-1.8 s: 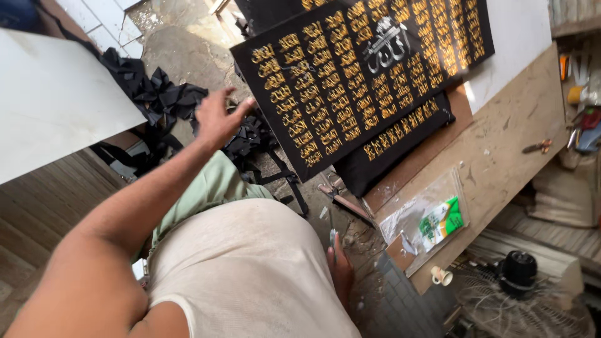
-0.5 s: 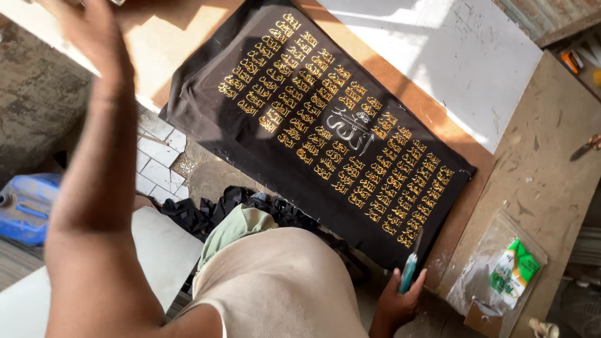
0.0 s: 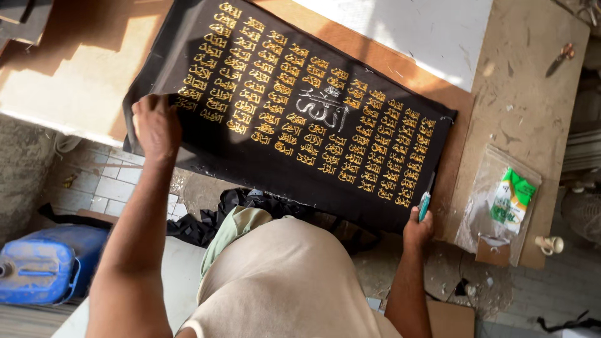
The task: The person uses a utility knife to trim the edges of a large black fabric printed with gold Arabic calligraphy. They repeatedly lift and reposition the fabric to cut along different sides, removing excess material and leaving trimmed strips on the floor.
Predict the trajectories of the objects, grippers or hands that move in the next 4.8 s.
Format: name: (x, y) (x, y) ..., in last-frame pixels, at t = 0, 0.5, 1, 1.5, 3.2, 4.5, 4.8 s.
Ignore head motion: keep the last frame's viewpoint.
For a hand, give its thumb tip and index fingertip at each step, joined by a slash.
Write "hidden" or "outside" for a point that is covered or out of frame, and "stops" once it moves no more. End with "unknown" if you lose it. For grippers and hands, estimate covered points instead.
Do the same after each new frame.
teal utility knife: (425, 202) (433, 208) (461, 248) (440, 233) (245, 211) (493, 296) (487, 312)
black fabric panel with rows of small gold calligraphy: (296, 117) (302, 120) (316, 164) (314, 173) (307, 161) (377, 204) (376, 208)
black fabric strip: hidden hidden hidden hidden (216, 214) (299, 316) hidden
left hand: (177, 100)/(169, 87) (166, 93)/(153, 93) (167, 172)/(173, 166) (175, 179)/(178, 179) (147, 206)/(151, 209) (253, 267)/(243, 266) (386, 239)/(365, 228)
right hand: (416, 198)/(424, 202) (426, 204)/(434, 207) (454, 244)/(455, 243) (426, 237)/(428, 236) (263, 220)/(245, 209) (496, 308)/(499, 295) (487, 327)/(493, 310)

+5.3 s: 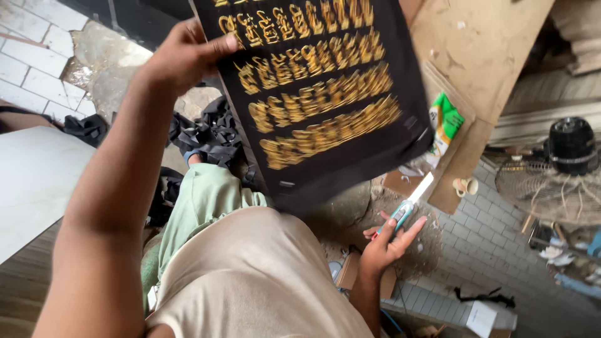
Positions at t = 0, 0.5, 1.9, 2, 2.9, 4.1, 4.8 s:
teal utility knife: (405, 210) (271, 106) (110, 51) (150, 79) (340, 188) (258, 74) outside
black fabric panel with rows of small gold calligraphy: (315, 75) outside outside outside (257, 10) outside outside
left hand: (232, 42)/(236, 33) (134, 67)/(137, 71) (78, 38)/(78, 42) (74, 42)/(75, 45) (261, 136)/(265, 139) outside outside
right hand: (391, 222)/(423, 219) (267, 127)/(278, 102) (137, 71)/(114, 50) (173, 95)/(152, 77) (337, 196)/(347, 180) (249, 84)/(285, 76) outside

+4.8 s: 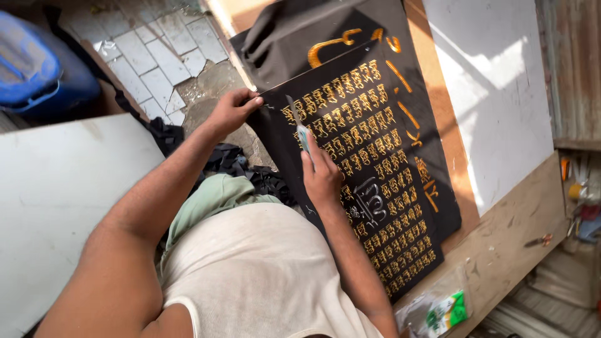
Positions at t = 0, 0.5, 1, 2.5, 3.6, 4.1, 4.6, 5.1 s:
teal utility knife: (302, 133) (271, 114) (264, 105) outside outside (318, 224) (308, 220) (315, 244)
black fabric panel with rows of small gold calligraphy: (352, 178) (359, 174) (358, 175) (376, 262) (407, 227) (405, 218) (404, 212) (403, 217)
left hand: (266, 96)/(264, 99) (260, 96)/(258, 96) (257, 94)/(252, 94) (289, 227)/(276, 211) (309, 218)/(308, 207) (304, 202)/(303, 202) (298, 201)/(294, 200) (294, 204)/(290, 200)
right hand: (305, 152)/(311, 130) (280, 138)/(275, 116) (275, 125)/(269, 104) outside outside (320, 242)/(323, 228) (313, 238)/(311, 223) (322, 262)/(319, 246)

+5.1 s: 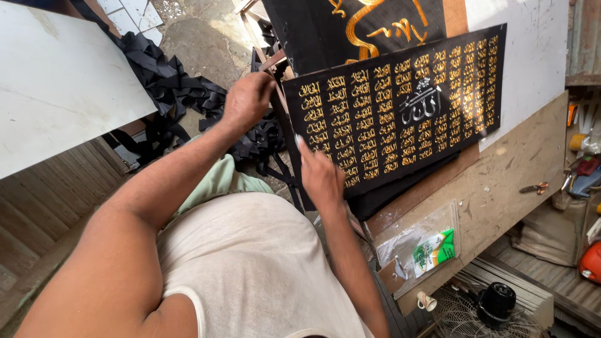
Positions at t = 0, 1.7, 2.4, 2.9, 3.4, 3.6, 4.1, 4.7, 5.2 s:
teal utility knife: (298, 139) (371, 223) (405, 196) (406, 197) (404, 198) (403, 197) (401, 202) (399, 237) (394, 227)
black fabric panel with rows of small gold calligraphy: (402, 113) outside hidden hidden hidden hidden hidden hidden hidden
black fabric panel with large gold calligraphy: (366, 33) (366, 33) (379, 35) (376, 40) (371, 35) (373, 33) (380, 36) (374, 75) (350, 94)
left hand: (274, 82)/(270, 81) outside outside outside outside outside outside outside outside
right hand: (305, 161)/(303, 142) (365, 221)/(382, 233) (405, 190)/(406, 195) (407, 192)/(413, 198) (402, 193)/(413, 198) (398, 194)/(409, 198) (396, 201)/(406, 205) (393, 234)/(388, 230) (385, 223)/(384, 223)

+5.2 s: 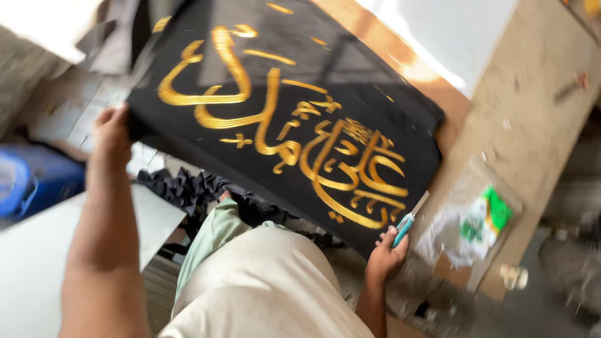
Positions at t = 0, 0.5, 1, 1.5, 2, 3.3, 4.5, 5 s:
teal utility knife: (406, 224) (156, 113) (129, 107) (142, 123) (169, 132) (429, 306) (370, 252) (217, 181)
black fabric panel with large gold calligraphy: (291, 131) (285, 123) (269, 109) (272, 108) (266, 115) (347, 178) (328, 127) (313, 124)
black fabric strip: hidden hidden hidden (146, 136) (148, 151) hidden hidden hidden
left hand: (125, 90)/(128, 95) (112, 92)/(119, 97) (108, 97)/(109, 102) (97, 102)/(100, 106) (71, 133)/(79, 138) (185, 218)/(169, 216) (222, 164)/(220, 158) (201, 166)/(205, 166)
right hand: (392, 227)/(396, 225) (171, 127)/(156, 102) (151, 123)/(131, 106) (160, 137)/(142, 118) (185, 145)/(170, 130) (432, 321)/(436, 307) (361, 264)/(377, 249) (232, 196)/(222, 179)

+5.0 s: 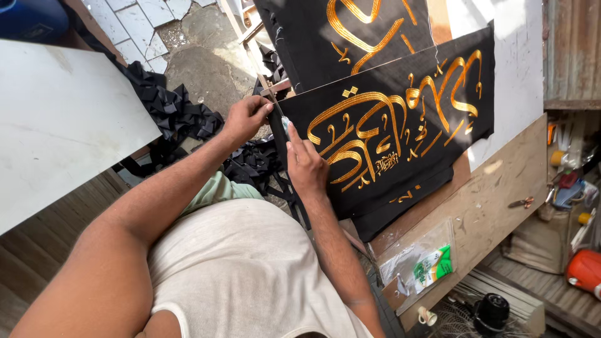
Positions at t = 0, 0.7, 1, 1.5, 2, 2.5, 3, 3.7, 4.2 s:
teal utility knife: (285, 124) (276, 114) (291, 159) (337, 290) (359, 289) (356, 196) (370, 187) (288, 25) outside
black fabric panel with large gold calligraphy: (394, 127) (388, 126) (389, 130) (390, 152) (391, 155) (330, 104) (344, 87) (351, 85) (346, 74)
left hand: (276, 101)/(275, 103) (269, 104)/(265, 103) (264, 104)/(260, 106) (290, 178)/(275, 160) (318, 215)/(314, 211) (164, 53)/(153, 37) outside outside outside
right hand: (289, 146)/(292, 125) (283, 136)/(280, 114) (300, 181)/(296, 162) (333, 299)/(342, 286) (350, 294)/(364, 287) (348, 203)/(368, 199) (361, 192)/(382, 196) (290, 44)/(298, 16) (260, 26)/outside

